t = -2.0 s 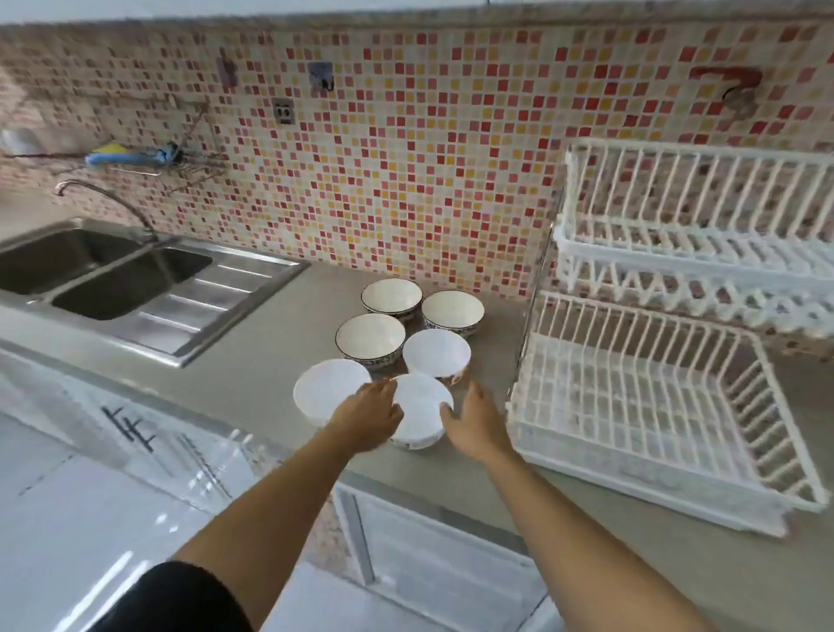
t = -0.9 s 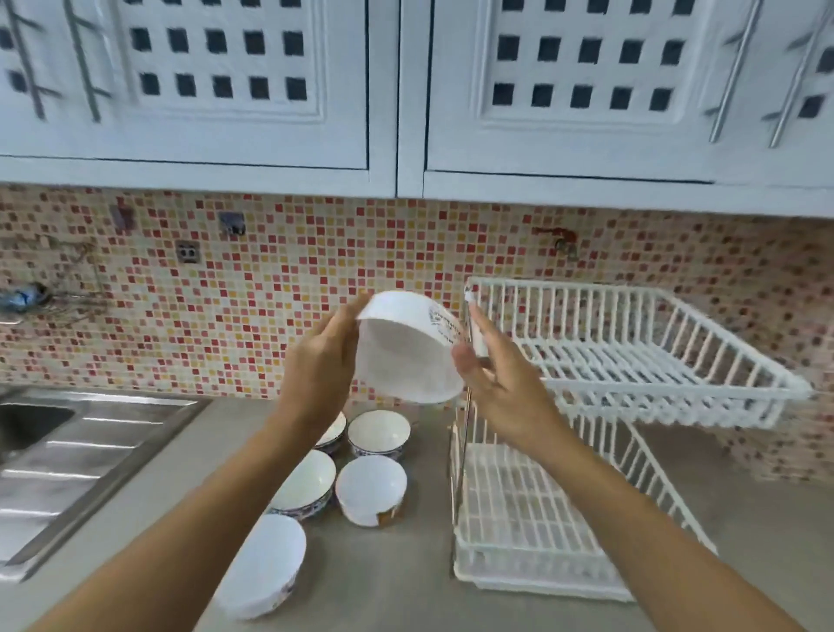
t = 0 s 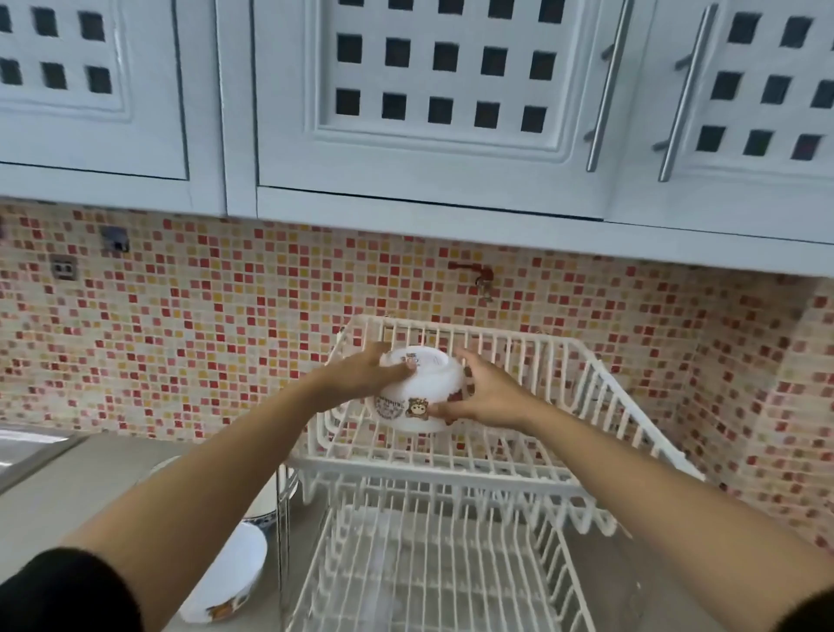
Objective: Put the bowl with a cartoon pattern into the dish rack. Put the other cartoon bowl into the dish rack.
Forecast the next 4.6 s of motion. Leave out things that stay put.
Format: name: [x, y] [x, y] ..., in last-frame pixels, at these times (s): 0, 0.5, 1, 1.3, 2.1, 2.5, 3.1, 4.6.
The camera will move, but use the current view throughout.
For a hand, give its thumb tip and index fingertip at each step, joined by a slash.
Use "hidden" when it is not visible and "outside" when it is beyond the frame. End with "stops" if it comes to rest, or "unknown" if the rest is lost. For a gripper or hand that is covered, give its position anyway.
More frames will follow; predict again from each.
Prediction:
white bowl with green cartoon print: outside outside outside outside outside [41, 343] [412, 336] [423, 391]
left hand: [416, 363]/[400, 348] [412, 380]/[398, 363] [234, 335]/[233, 316] [52, 504]/[48, 483] outside [11, 333]/[45, 317] [376, 285]/[382, 289] [155, 413]/[168, 422]
right hand: [424, 412]/[446, 350] [432, 424]/[434, 372] [266, 348]/[289, 302] [92, 504]/[136, 455] [37, 627]/[62, 564] [131, 346]/[155, 299] [438, 362]/[457, 297] [189, 421]/[222, 373]

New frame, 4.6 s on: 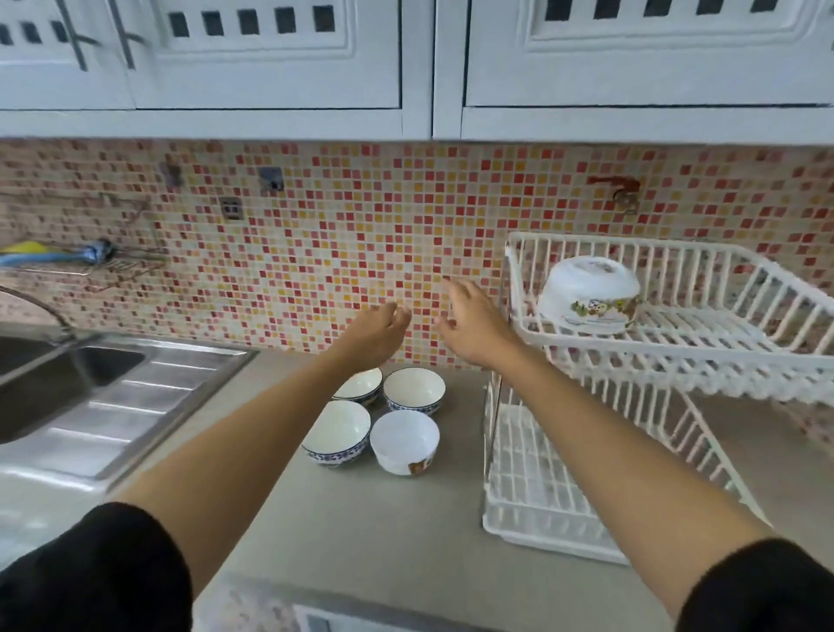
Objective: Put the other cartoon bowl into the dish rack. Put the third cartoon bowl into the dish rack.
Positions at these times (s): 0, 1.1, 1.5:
white bowl with brown cartoon print: [405, 442] [405, 452] [380, 484]
left hand: [408, 307]/[401, 318] [381, 454]/[371, 453] [352, 471]/[362, 440]
right hand: [435, 312]/[444, 277] [431, 466]/[429, 445] [399, 482]/[401, 447]

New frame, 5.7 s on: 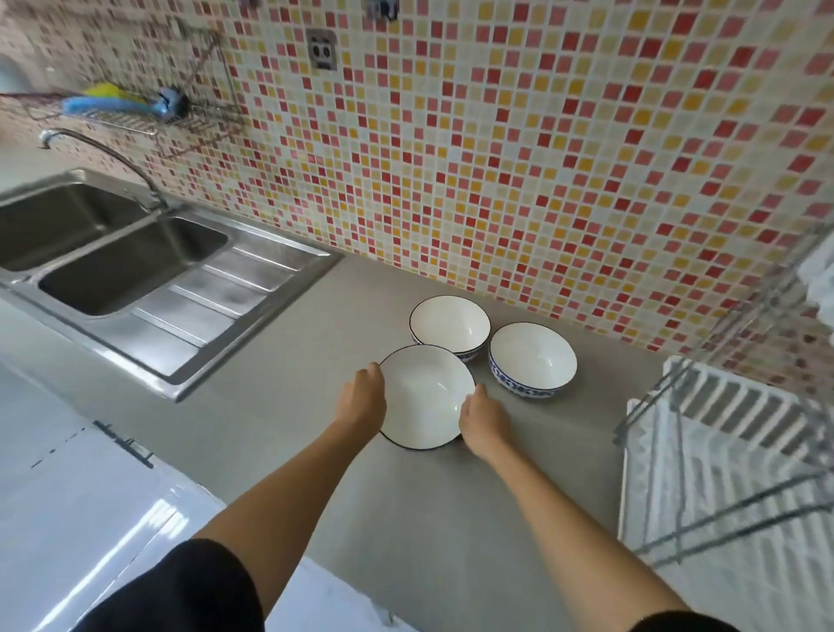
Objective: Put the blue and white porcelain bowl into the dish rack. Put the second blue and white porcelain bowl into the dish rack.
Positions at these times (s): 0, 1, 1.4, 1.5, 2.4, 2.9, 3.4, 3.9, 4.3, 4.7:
blue and white porcelain bowl: [424, 396] hidden hidden hidden outside outside outside stops

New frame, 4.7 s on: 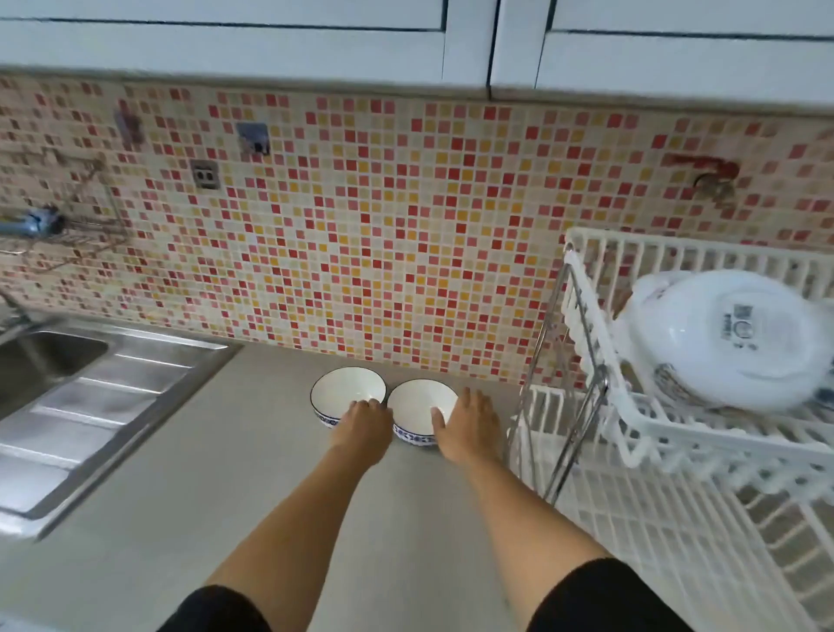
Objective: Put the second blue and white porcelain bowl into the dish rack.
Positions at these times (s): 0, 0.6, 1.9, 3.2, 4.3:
blue and white porcelain bowl: [421, 410] [423, 410] [676, 183] outside outside
left hand: [381, 409]/[375, 412] [395, 423]/[387, 425] [562, 101]/[512, 148] outside [656, 252]/[611, 212]
right hand: [435, 406]/[465, 391] [441, 431]/[454, 436] outside outside [720, 247]/[727, 172]

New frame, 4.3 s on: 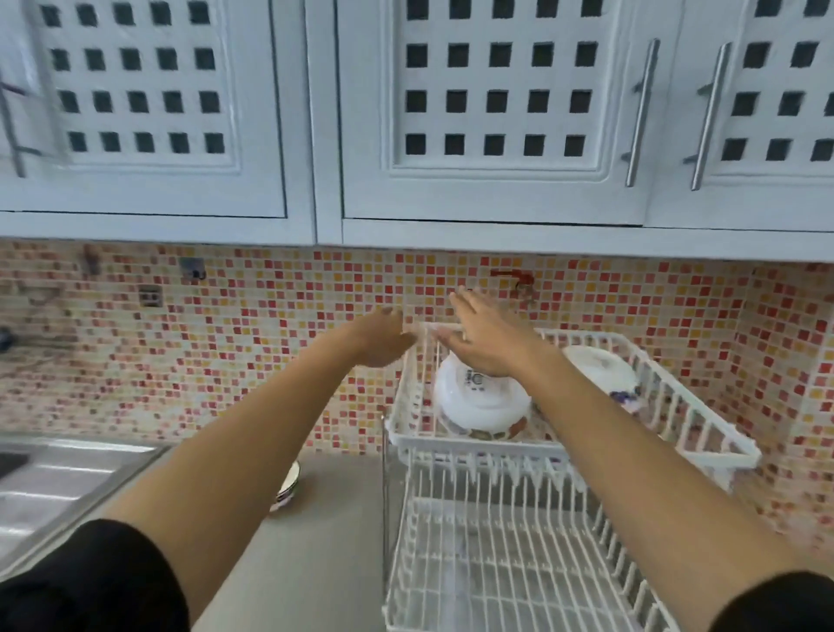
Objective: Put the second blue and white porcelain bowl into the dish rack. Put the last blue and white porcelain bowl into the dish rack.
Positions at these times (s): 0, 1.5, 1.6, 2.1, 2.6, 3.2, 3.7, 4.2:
blue and white porcelain bowl: [287, 485] [267, 486] [267, 483] [246, 434] [255, 311] [597, 265] [629, 367] [616, 394]
left hand: [405, 334]/[393, 312] [232, 488]/[225, 474] [229, 488]/[223, 471] [198, 454]/[192, 411] [206, 324]/[184, 280] [531, 255]/[529, 260] [600, 311]/[611, 328] [607, 343]/[600, 348]
right hand: [423, 328]/[441, 289] [296, 482]/[306, 473] [298, 480]/[305, 472] [278, 444]/[293, 430] [311, 270]/[340, 298] [662, 277]/[655, 244] [660, 427]/[657, 316] [650, 455]/[632, 341]

